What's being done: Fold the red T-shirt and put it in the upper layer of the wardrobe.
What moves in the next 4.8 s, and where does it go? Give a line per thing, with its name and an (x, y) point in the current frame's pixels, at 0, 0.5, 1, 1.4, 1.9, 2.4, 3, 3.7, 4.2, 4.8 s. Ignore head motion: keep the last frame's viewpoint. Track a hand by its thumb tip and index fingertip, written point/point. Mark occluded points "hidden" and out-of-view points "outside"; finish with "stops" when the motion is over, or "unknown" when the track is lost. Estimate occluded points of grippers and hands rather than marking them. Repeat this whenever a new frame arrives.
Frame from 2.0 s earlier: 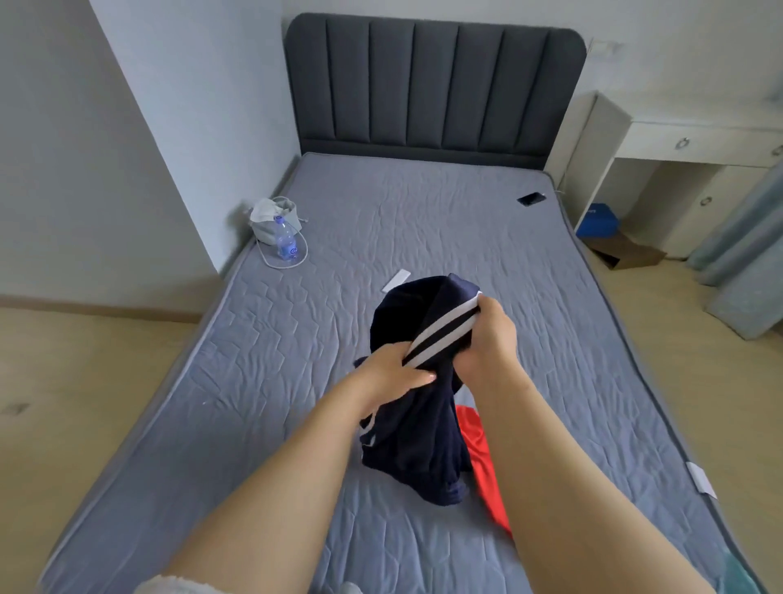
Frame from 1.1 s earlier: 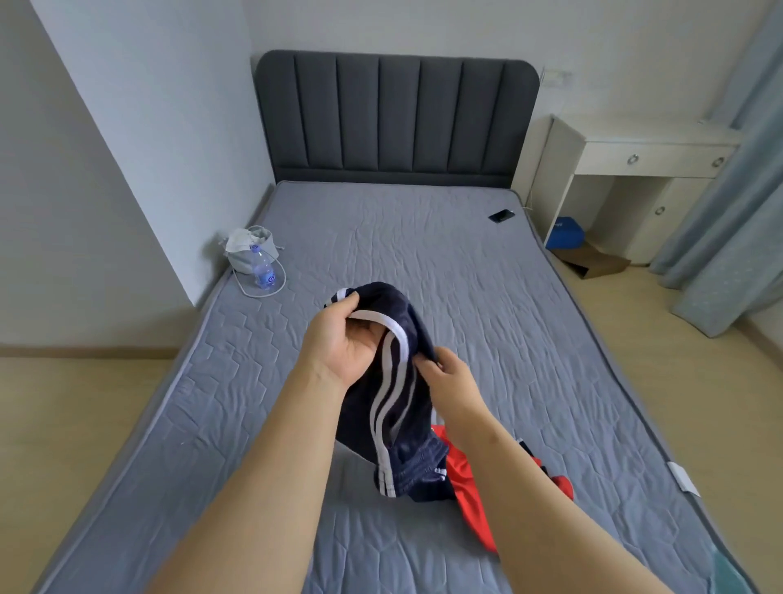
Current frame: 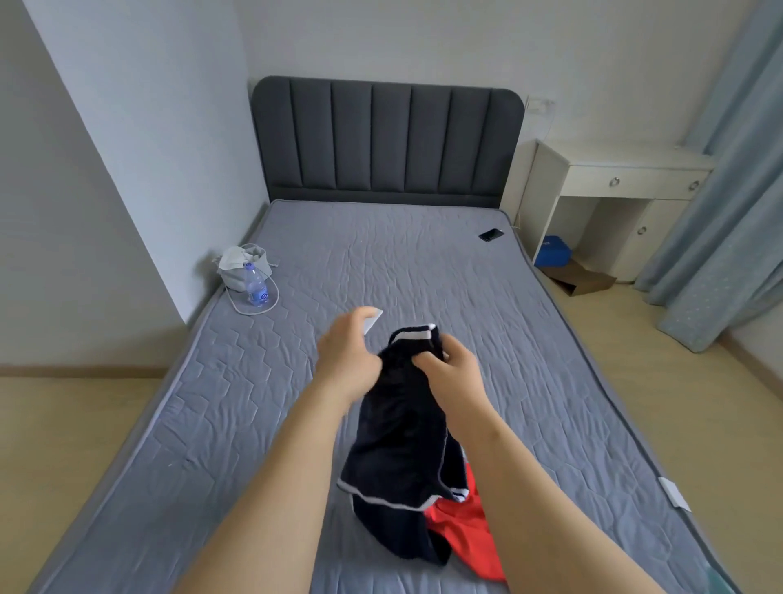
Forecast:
navy track pants with white stripes: (401, 441) (389, 436) (404, 429) (402, 422) (409, 397) (406, 241) (374, 345) (366, 336) (366, 339) (382, 350)
left hand: (364, 354)/(371, 310) (376, 333)/(367, 335) (395, 390)/(383, 348) (392, 333)/(393, 322) (404, 299)/(398, 281) outside (355, 211)/(360, 187) (278, 193)/(279, 164) (296, 213)/(275, 198) (378, 189)/(364, 189)
right hand: (418, 359)/(409, 352) (403, 400)/(398, 394) (425, 349)/(423, 358) (425, 332)/(437, 353) (402, 291)/(406, 284) outside (417, 181)/(430, 162) (482, 194)/(488, 179) (428, 207)/(449, 204) (384, 157)/(381, 176)

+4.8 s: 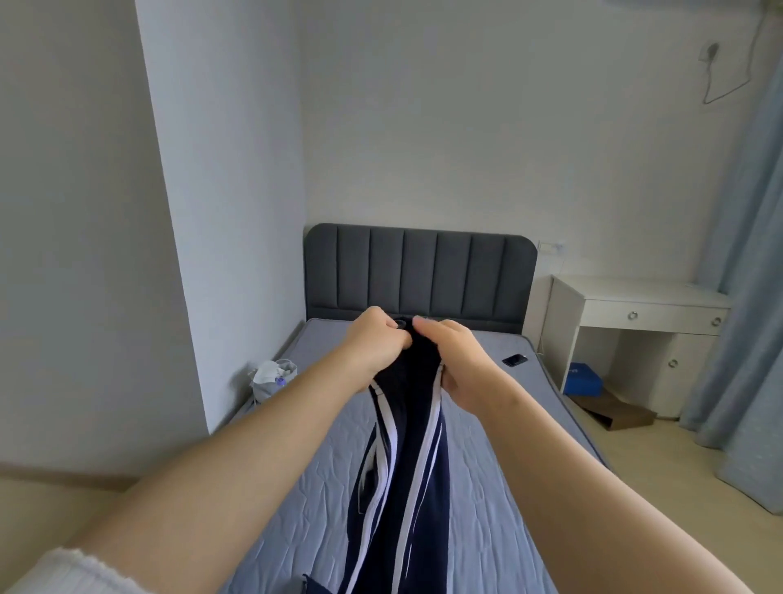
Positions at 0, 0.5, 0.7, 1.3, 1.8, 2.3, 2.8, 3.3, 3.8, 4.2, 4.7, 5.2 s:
navy track pants with white stripes: (401, 484) (405, 478) (398, 485) (353, 495) (270, 441) (233, 402) (221, 338) (215, 358) (258, 344) (251, 274) (278, 457) (281, 579)
left hand: (405, 341)/(394, 342) (418, 348)/(415, 308) (380, 345)/(393, 316) (343, 368)/(314, 346) (239, 320)/(230, 272) (203, 270)/(209, 273) (165, 174)/(167, 184) (142, 211)/(127, 236) (209, 207)/(215, 212) (189, 160)/(192, 153) (219, 408)/(218, 399) (228, 566)/(227, 567)
right hand: (410, 319)/(407, 331) (467, 288)/(393, 319) (423, 331)/(409, 312) (360, 357)/(402, 350) (261, 322)/(267, 305) (255, 267)/(258, 265) (237, 172)/(239, 206) (230, 219)/(232, 242) (304, 216)/(296, 228) (299, 176)/(305, 188) (315, 416)/(315, 424) (328, 566)/(318, 582)

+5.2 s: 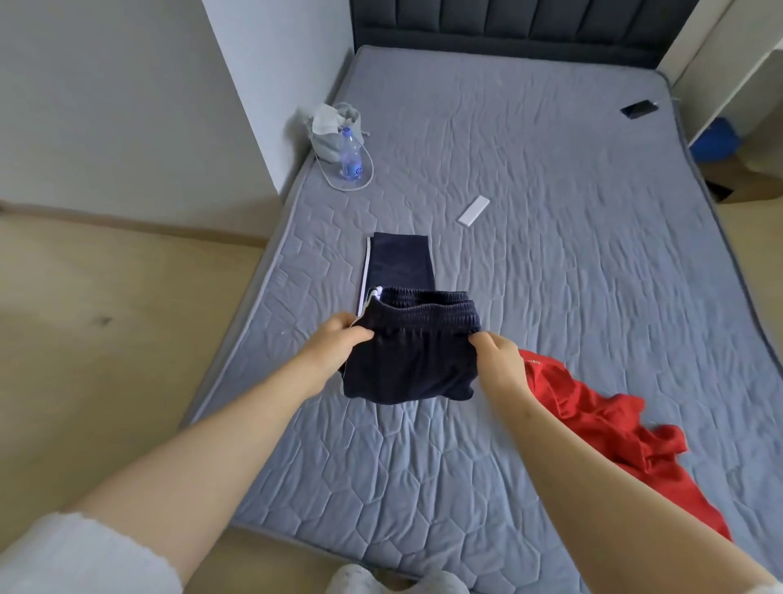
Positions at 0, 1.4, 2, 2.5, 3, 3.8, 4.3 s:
navy track pants with white stripes: (409, 337) (395, 310) (396, 323) (397, 320) (399, 382) (400, 378) (405, 367)
left hand: (367, 332)/(368, 334) (371, 249)/(359, 228) (387, 412)/(390, 380) (376, 387)/(384, 362) (377, 449)/(373, 457) (382, 336)/(386, 335) (374, 375)/(351, 368)
right hand: (475, 339)/(468, 352) (442, 253)/(452, 232) (409, 407)/(411, 382) (428, 387)/(414, 367) (436, 461)/(419, 459) (443, 348)/(434, 341) (438, 386)/(452, 387)

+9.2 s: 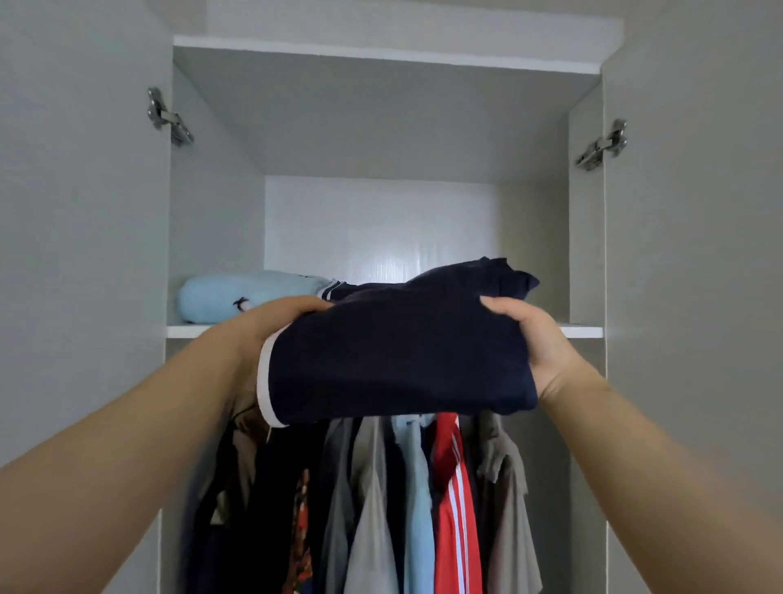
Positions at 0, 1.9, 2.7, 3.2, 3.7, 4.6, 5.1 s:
navy track pants with white stripes: (401, 349) (377, 281) (377, 283) (377, 283) (377, 283) (377, 283) hidden
left hand: (339, 315)/(345, 323) (347, 226)/(350, 227) (353, 256)/(356, 258) unknown
right hand: (474, 305)/(454, 308) (425, 264)/(423, 264) (399, 264)/(401, 271) unknown

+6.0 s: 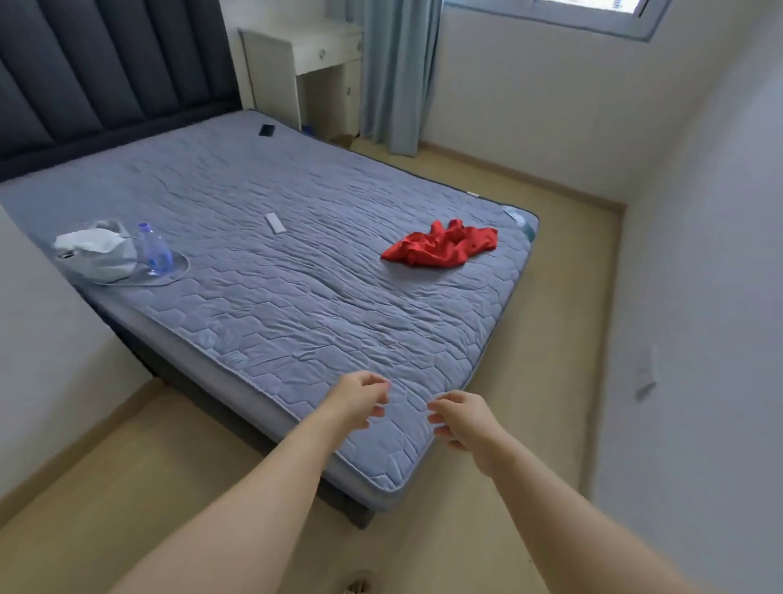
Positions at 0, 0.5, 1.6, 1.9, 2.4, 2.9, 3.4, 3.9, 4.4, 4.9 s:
red T-shirt: (440, 246) (440, 246) (440, 246) (440, 246) (446, 247) (446, 255) (450, 245) (454, 202) (461, 142) (461, 135)
left hand: (384, 381)/(389, 386) (492, 299)/(497, 302) (486, 199)/(491, 196) (477, 216)/(481, 213) (458, 242)/(457, 243) (439, 240)/(431, 253) (437, 225)/(448, 216) (461, 149)/(467, 153) (471, 100)/(460, 89) (467, 73)/(472, 64)
right hand: (430, 404)/(427, 408) (525, 330)/(523, 327) (509, 208)/(511, 205) (493, 213)/(493, 217) (461, 226)/(454, 219) (456, 239)/(455, 239) (443, 215)/(447, 219) (448, 158)/(447, 156) (472, 81)/(481, 72) (475, 95)/(469, 91)

